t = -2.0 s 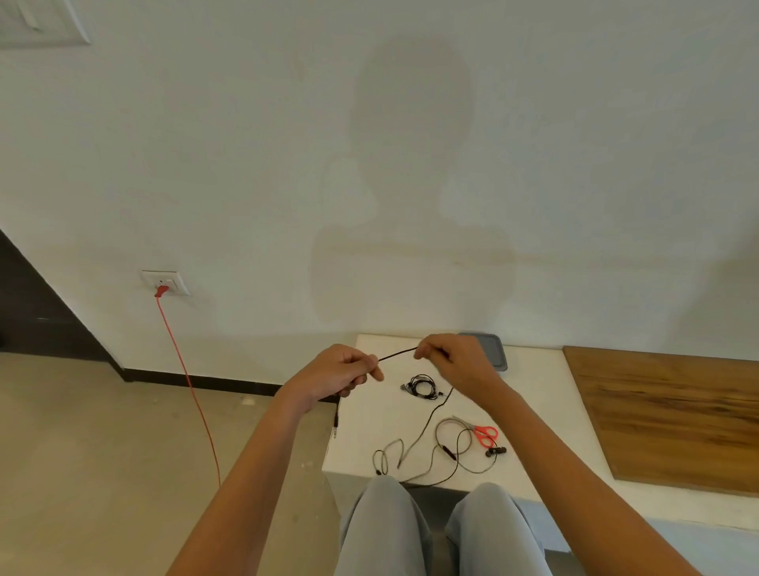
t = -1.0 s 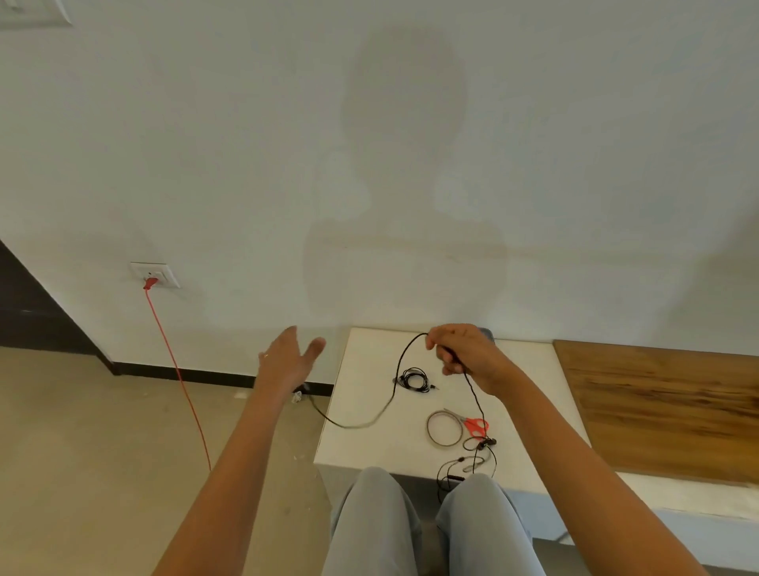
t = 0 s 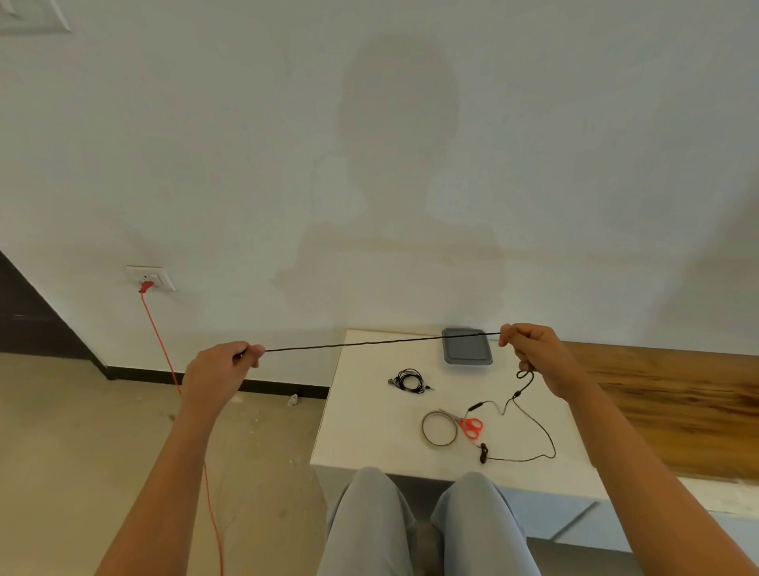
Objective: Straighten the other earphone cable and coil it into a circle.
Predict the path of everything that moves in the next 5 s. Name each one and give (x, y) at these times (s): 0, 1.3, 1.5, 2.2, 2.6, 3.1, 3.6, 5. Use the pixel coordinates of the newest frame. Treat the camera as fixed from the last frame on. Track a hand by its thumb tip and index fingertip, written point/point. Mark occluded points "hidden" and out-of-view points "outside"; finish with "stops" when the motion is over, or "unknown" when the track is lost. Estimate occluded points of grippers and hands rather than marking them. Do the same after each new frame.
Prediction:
black earphone cable: (474, 335) (424, 337) (407, 332) (411, 355) (388, 337) (374, 330) (360, 324) (346, 337)
left hand: (260, 345)/(253, 369) (412, 326)/(420, 344) (374, 320)/(385, 337) (404, 326)/(412, 334) (378, 323)/(374, 334) (361, 323)/(360, 329) (343, 314)/(346, 320) (340, 310)/(343, 315)
right hand: (502, 327)/(499, 348) (433, 337)/(433, 351) (438, 340)/(436, 353) (418, 332)/(418, 345) (434, 351)/(434, 359) (450, 328)/(451, 353) (455, 348)/(458, 377) (465, 385)/(478, 381)

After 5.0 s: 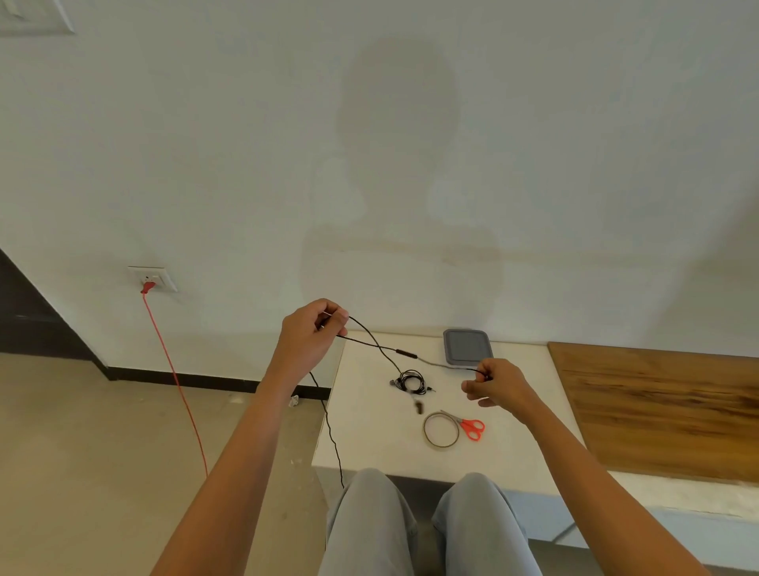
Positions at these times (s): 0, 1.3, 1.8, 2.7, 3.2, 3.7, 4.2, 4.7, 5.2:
black earphone cable: (349, 338) (349, 354) (381, 363) (384, 366) (404, 341) (446, 324) (464, 301) (457, 370) (439, 362)
left hand: (343, 311)/(347, 317) (345, 335)/(336, 349) (372, 354)/(372, 375) (362, 360)/(350, 386) (399, 334)/(398, 356) (374, 324)/(368, 353) (397, 318)/(390, 349) (407, 302)/(405, 334) (409, 311)/(406, 340)
right hand: (468, 386)/(481, 382) (472, 376)/(479, 399) (474, 363)/(472, 363) (497, 342)/(482, 343) (446, 374)/(432, 350) (517, 326)/(503, 320) (476, 310)/(461, 310) (444, 302)/(430, 309) (437, 314)/(424, 311)

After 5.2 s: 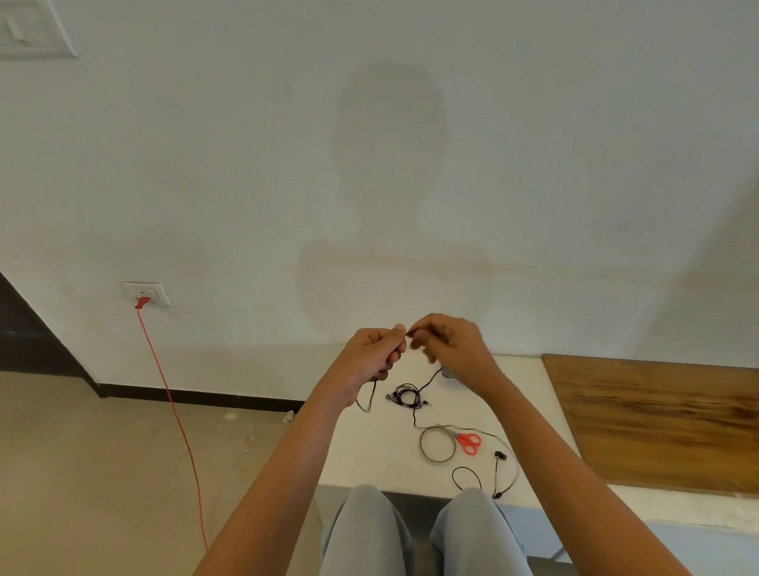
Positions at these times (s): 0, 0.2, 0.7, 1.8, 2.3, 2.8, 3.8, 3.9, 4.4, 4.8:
black earphone cable: (433, 376) (443, 373) (451, 405) (441, 407) (396, 364) (379, 363) (394, 337) (389, 322) (392, 340) (394, 323)
left hand: (403, 325)/(401, 354) (392, 327)/(389, 356) (397, 324)/(406, 336) (398, 344)/(413, 368) (404, 339)/(417, 353) (391, 335)/(403, 344) (394, 317)/(410, 324) (391, 304)/(408, 311) (394, 327)/(412, 337) (389, 295)/(402, 308)
right hand: (430, 328)/(418, 325) (463, 316)/(455, 305) (422, 333)/(412, 344) (410, 341)/(404, 356) (419, 325)/(410, 334) (399, 362)/(401, 390) (403, 343)/(404, 371) (402, 348)/(400, 374) (423, 277)/(415, 307) (405, 327)/(401, 354)

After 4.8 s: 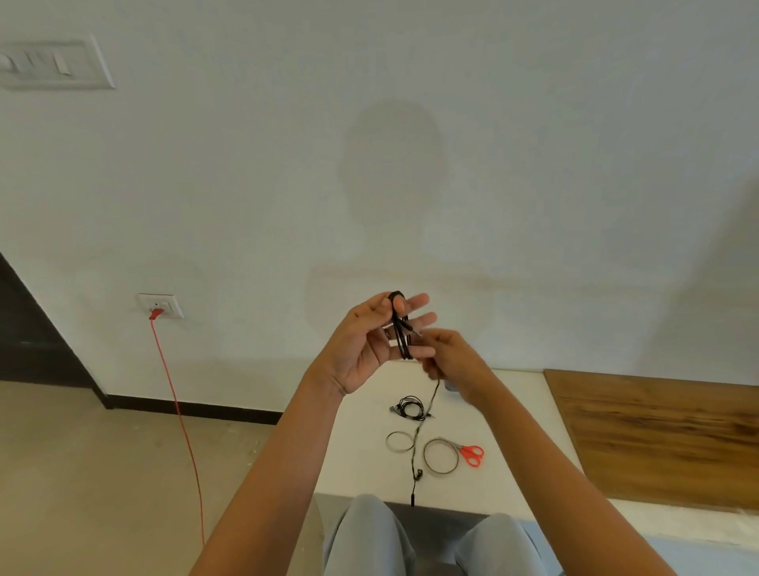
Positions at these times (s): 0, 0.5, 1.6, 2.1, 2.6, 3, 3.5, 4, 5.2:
black earphone cable: (401, 329) (401, 352) (413, 339) (396, 348) (403, 368) (391, 359) (382, 327) (400, 332) (403, 364)
left hand: (397, 302)/(409, 313) (405, 337)/(418, 346) (414, 323)/(432, 333) (398, 320)/(412, 331) (400, 363)/(402, 383) (393, 329)/(384, 348) (380, 302)/(381, 309) (401, 305)/(406, 316) (402, 336)/(412, 351)
right hand: (410, 334)/(407, 359) (423, 313)/(423, 342) (430, 371)/(426, 388) (441, 377)/(433, 389) (459, 341)/(437, 342) (438, 361)/(428, 366) (417, 469)/(414, 463) (412, 397)/(401, 348) (419, 354)/(414, 360)

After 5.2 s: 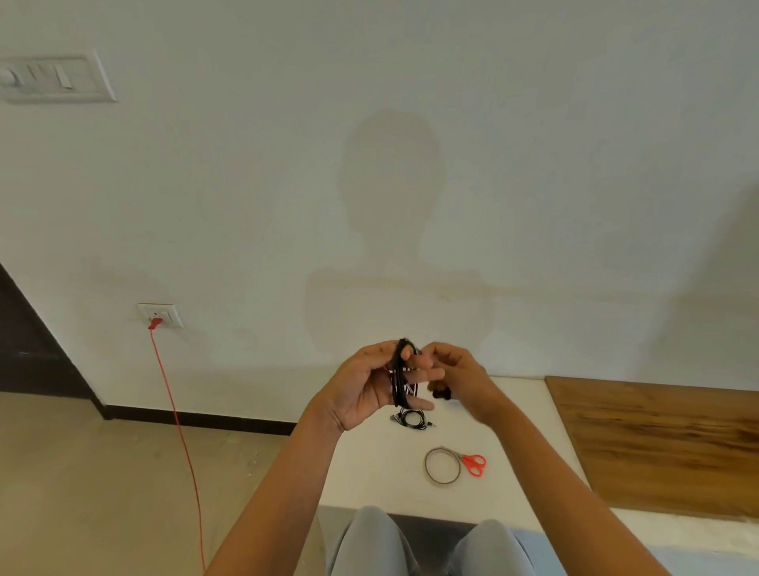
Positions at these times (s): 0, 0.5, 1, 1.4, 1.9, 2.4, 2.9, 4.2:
black earphone cable: (403, 374) (387, 358) (380, 357) (385, 361) (390, 362) (406, 375) (411, 387) (412, 402)
left hand: (402, 345)/(412, 361) (374, 326)/(388, 338) (368, 337)/(379, 349) (376, 339)/(388, 350) (386, 344)/(403, 351) (401, 362)/(419, 371) (413, 389)/(407, 399) (406, 378)/(416, 391)
right hand: (419, 363)/(414, 369) (408, 380)/(389, 381) (395, 369)/(386, 378) (406, 384)/(396, 391) (391, 380)/(393, 366) (404, 377)/(404, 380) (411, 379)/(410, 382) (416, 384)/(412, 381)

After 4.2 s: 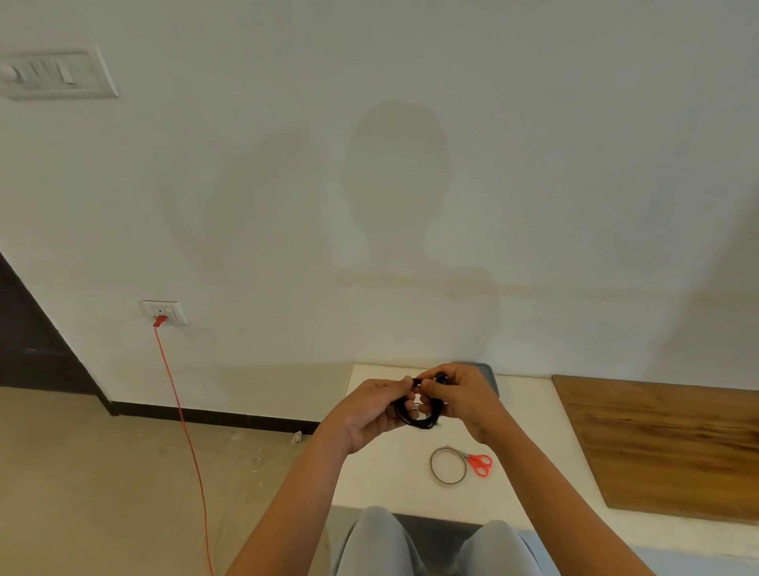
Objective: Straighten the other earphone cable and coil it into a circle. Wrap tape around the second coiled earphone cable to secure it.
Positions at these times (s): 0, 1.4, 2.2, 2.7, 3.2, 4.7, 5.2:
black earphone cable: (419, 403) (406, 395) (417, 399) (416, 404) (417, 424) (395, 392) (394, 369)
roll of tape: (447, 466) (447, 466) (447, 466) (447, 466) (447, 466) (420, 396) (420, 363)
left hand: (413, 378)/(423, 392) (392, 373)/(397, 387) (392, 368)/(421, 397) (409, 370)/(419, 391) (405, 399)/(415, 406) (413, 371)/(406, 389) (415, 345)/(405, 366)
right hand: (422, 385)/(419, 382) (416, 400)/(405, 402) (427, 384)/(425, 403) (423, 388)/(418, 403) (420, 409)/(408, 415) (423, 404)/(412, 384) (429, 381)/(423, 366)

